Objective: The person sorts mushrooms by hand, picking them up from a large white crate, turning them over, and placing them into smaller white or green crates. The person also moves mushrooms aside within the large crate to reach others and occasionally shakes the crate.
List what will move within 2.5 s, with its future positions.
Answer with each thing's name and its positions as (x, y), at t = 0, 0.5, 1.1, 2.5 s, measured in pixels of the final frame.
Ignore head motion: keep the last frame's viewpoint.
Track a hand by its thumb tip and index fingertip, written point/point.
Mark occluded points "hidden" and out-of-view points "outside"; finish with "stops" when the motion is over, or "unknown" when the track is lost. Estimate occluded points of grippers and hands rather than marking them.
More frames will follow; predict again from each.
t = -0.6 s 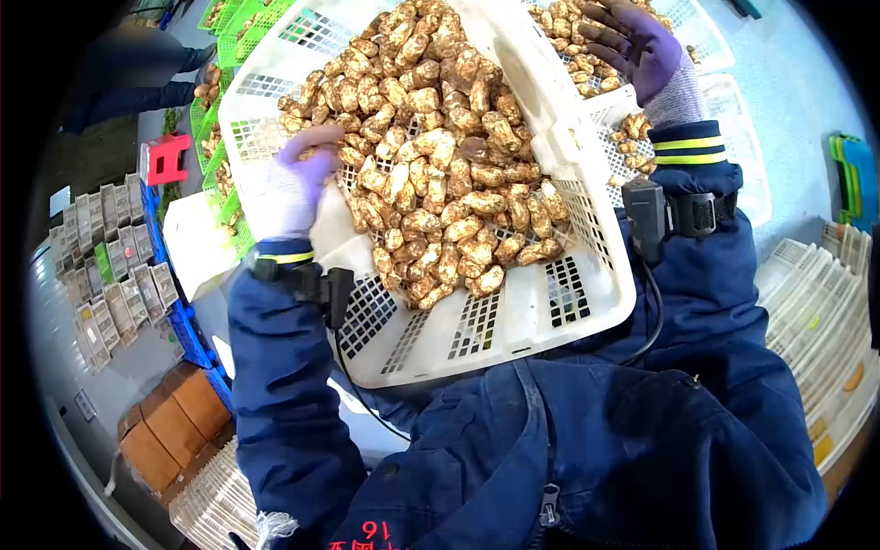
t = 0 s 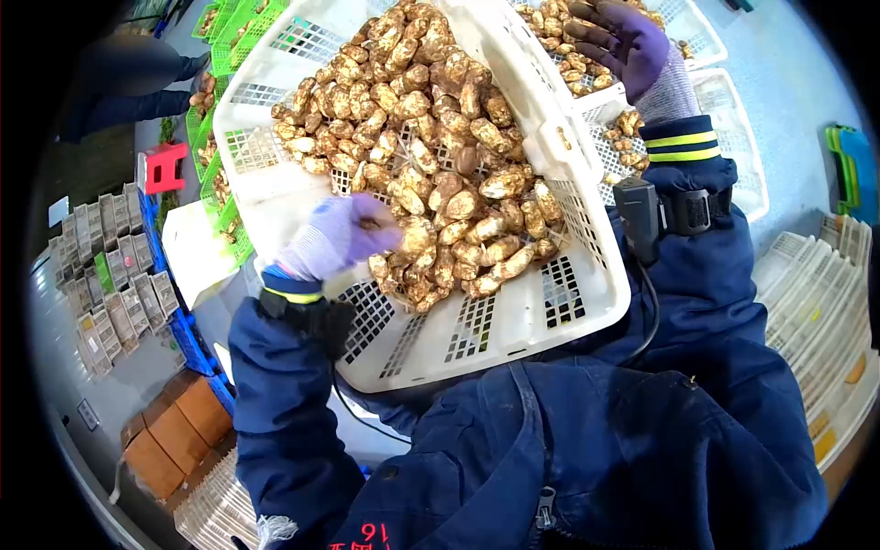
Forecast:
pale brown-speckled mushroom: hidden hidden (405, 192) (370, 154)
left hand: (396, 243)/(391, 234) (364, 202)/(361, 185) (404, 206)/(395, 188) (369, 150)/(368, 136)
right hand: (606, 7)/outside (610, 7)/outside (617, 4)/outside (624, 8)/outside

